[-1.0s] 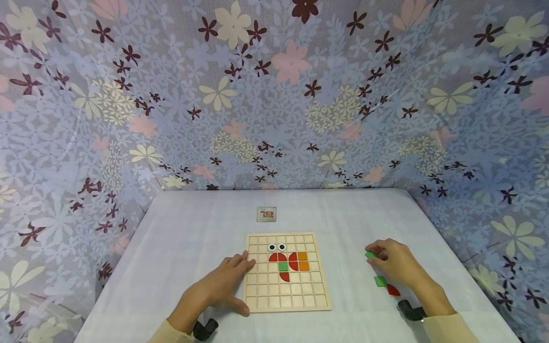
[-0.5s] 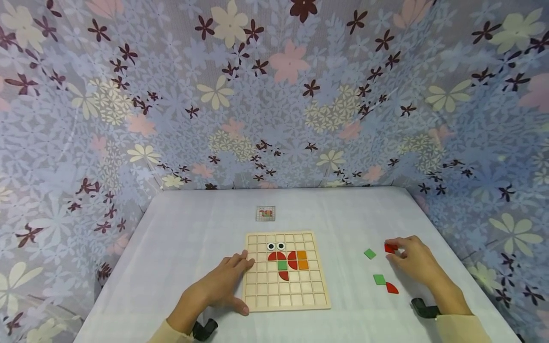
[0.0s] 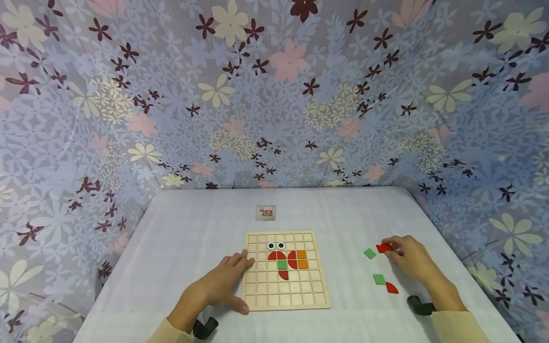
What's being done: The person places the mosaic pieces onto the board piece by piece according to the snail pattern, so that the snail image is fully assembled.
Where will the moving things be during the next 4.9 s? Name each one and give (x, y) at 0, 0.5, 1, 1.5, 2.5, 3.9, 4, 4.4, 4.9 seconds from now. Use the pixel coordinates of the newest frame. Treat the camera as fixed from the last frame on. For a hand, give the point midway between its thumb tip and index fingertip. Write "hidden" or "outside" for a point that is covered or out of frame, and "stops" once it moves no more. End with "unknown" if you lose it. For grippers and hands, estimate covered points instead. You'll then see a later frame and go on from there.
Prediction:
red quarter-circle mosaic tile: (387, 248) (380, 251) (381, 245) (352, 239) (311, 253) stops
right hand: (390, 246) (385, 250) (388, 242) (355, 241) (316, 250) (319, 255) (321, 255) (332, 254) (367, 244)

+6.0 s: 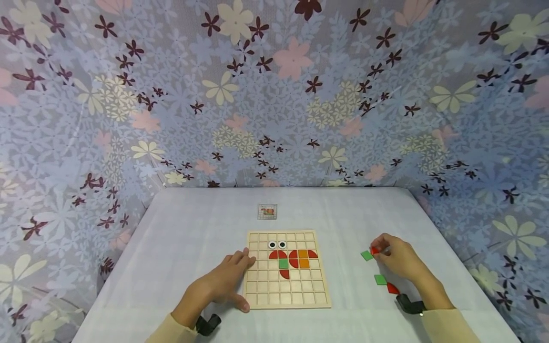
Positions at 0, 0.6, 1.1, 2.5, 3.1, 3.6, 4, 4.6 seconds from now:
red quarter-circle mosaic tile: (375, 251) (375, 250) (379, 242) (320, 261) (313, 264) stops
right hand: (379, 250) (379, 251) (380, 243) (327, 264) (321, 266) (321, 265) (320, 264) (328, 264)

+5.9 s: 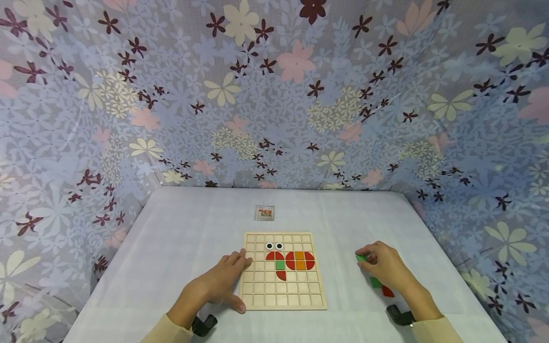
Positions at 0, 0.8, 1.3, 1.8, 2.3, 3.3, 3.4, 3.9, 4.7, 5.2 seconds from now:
green square mosaic tile: (362, 258) (360, 258) (350, 258) (331, 262) (311, 268) (292, 275) stops
right hand: (362, 259) (360, 258) (349, 258) (333, 263) (315, 269) (300, 278) (300, 278) (297, 276) (307, 279) (344, 273)

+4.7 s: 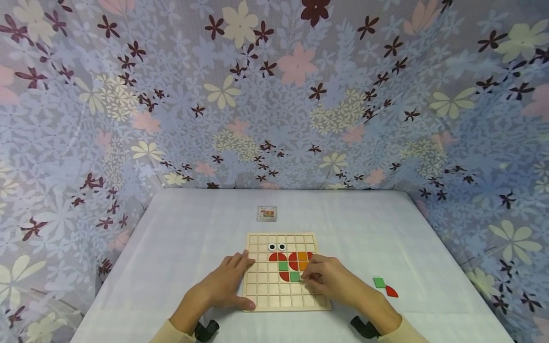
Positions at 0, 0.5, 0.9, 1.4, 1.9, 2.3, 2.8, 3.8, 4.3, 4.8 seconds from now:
green square mosaic tile: (379, 282) (379, 282) (379, 282) (379, 282) (378, 281) (378, 281) (372, 279) (319, 280) (308, 278) (304, 277)
right hand: (311, 280) (347, 274) (375, 275) (382, 280) (382, 280) (381, 281) (375, 280) (324, 279) (314, 280) (313, 277)

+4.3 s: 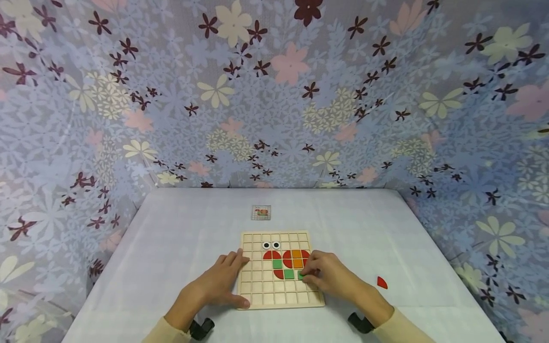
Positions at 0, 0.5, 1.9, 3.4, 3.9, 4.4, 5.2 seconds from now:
red quarter-circle mosaic tile: (382, 282) (382, 282) (382, 282) (381, 280) (380, 280) (377, 278) (346, 269)
right hand: (308, 277) (307, 274) (329, 273) (379, 278) (379, 279) (377, 279) (350, 269)

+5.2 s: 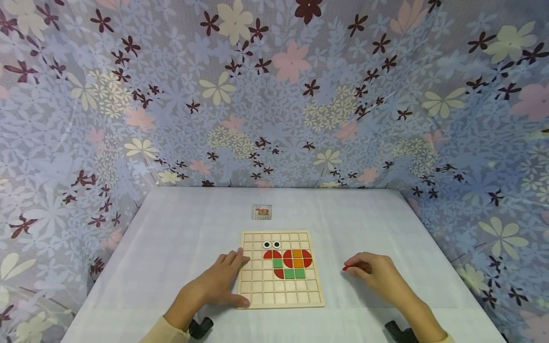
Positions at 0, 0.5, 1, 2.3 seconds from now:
red quarter-circle mosaic tile: (347, 268) (323, 270) (310, 271) (310, 273)
right hand: (351, 267) (328, 270) (315, 270) (316, 272)

